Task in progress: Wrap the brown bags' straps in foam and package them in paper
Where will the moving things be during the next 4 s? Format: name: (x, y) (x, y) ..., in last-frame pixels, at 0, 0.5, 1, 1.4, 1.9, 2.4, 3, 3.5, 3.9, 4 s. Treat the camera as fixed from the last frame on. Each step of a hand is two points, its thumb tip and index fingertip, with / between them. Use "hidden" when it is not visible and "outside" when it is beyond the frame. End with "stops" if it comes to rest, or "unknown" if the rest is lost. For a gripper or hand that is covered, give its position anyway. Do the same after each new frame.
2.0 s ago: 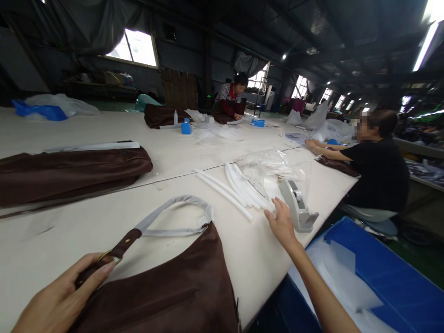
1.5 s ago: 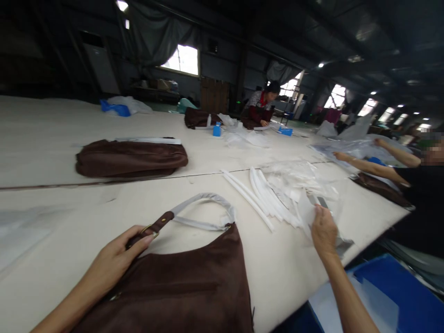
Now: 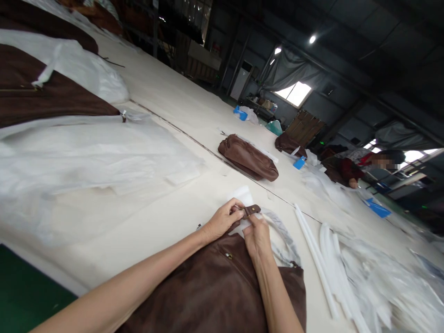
brown leather shoulder bag: (219, 291) (229, 284) (237, 286) (237, 284) (234, 277) (231, 281) (233, 286) (239, 284) (246, 283) (246, 284)
small white foam sheet: (243, 205) (243, 206) (250, 208) (253, 209) (255, 214) (252, 213) (252, 215) (255, 228) (253, 232) (253, 232)
left hand: (247, 214)/(246, 212) (243, 206)/(239, 205) (253, 209)/(250, 206) (259, 212)/(256, 207) (261, 217)/(258, 214) (259, 221)/(255, 227) (260, 229)/(257, 228) (252, 230)/(252, 226) (247, 222)/(249, 231) (252, 222)/(248, 229)
right hand: (248, 212)/(250, 210) (249, 213)/(249, 210) (259, 213)/(256, 212) (262, 214)/(258, 214) (266, 228)/(263, 226) (255, 220)/(258, 223) (261, 226)/(260, 205) (259, 232)/(256, 228) (259, 233)/(256, 235) (261, 233)/(256, 236)

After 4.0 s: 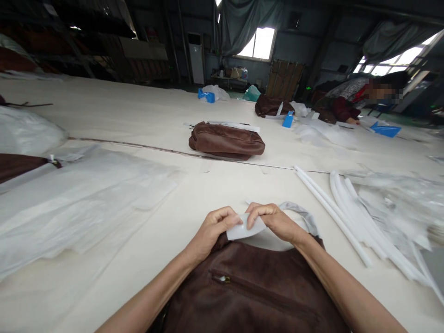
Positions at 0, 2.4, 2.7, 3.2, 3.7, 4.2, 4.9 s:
brown leather shoulder bag: (250, 294) (264, 298) (263, 319) (257, 309) (260, 310) (258, 312) (257, 296)
small white foam sheet: (245, 228) (253, 221) (250, 225) (246, 224) (249, 222) (245, 222) (243, 218)
left hand: (238, 219)/(238, 226) (254, 216)/(243, 216) (249, 221)/(242, 225) (247, 221)/(241, 226) (247, 220)/(240, 227) (244, 219)/(240, 226) (245, 219)/(246, 207)

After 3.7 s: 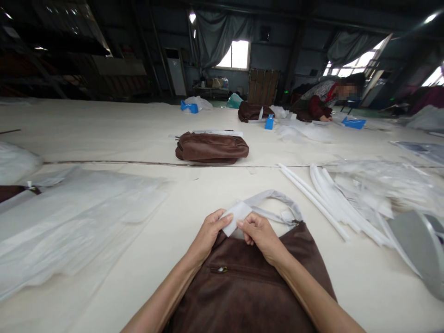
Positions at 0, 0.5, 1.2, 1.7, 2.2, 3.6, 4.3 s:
brown leather shoulder bag: (253, 291) (252, 295) (250, 282) (250, 275) (252, 278) (242, 276) (246, 278)
small white foam sheet: (236, 216) (233, 217) (231, 214) (237, 215) (233, 212) (218, 191) (211, 196)
left hand: (235, 215)/(231, 224) (233, 215)/(230, 223) (233, 215)/(235, 205) (241, 221)/(245, 213) (237, 216)/(238, 214) (223, 194)/(222, 189) (261, 218)/(261, 222)
right hand: (236, 220)/(245, 229) (237, 225)/(238, 226) (232, 217)/(232, 218) (235, 215)/(240, 214) (243, 212)/(243, 212) (298, 222)/(296, 232) (299, 230)/(306, 245)

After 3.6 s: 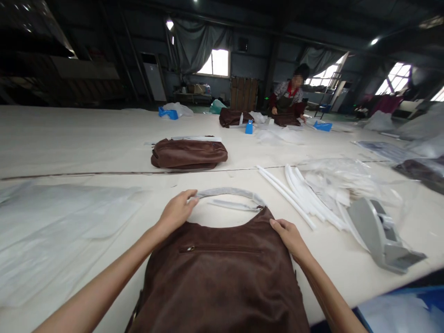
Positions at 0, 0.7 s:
small white foam sheet: (194, 197) (186, 202)
left hand: (199, 199)/(200, 195) (235, 219)/(237, 224)
right hand: (270, 220)/(270, 230) (272, 227)/(279, 240)

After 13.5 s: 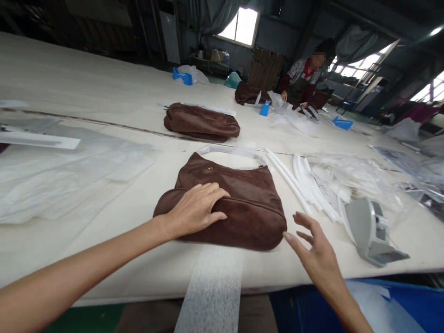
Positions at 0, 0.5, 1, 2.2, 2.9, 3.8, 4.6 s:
brown leather shoulder bag: (225, 205) (227, 206) (233, 204) (230, 206) (226, 199) (223, 194) (223, 194)
left hand: (223, 215)/(225, 200) (193, 218)/(200, 202) (206, 217)/(210, 214) (165, 218)/(168, 232) (144, 219)/(155, 211) (150, 184)/(167, 176) (207, 209)/(215, 189)
right hand: (289, 232)/(297, 214) (266, 218)/(269, 205) (261, 222)/(262, 222) (266, 236)/(249, 229) (215, 230)/(199, 228) (209, 232)/(196, 218) (248, 228)/(243, 208)

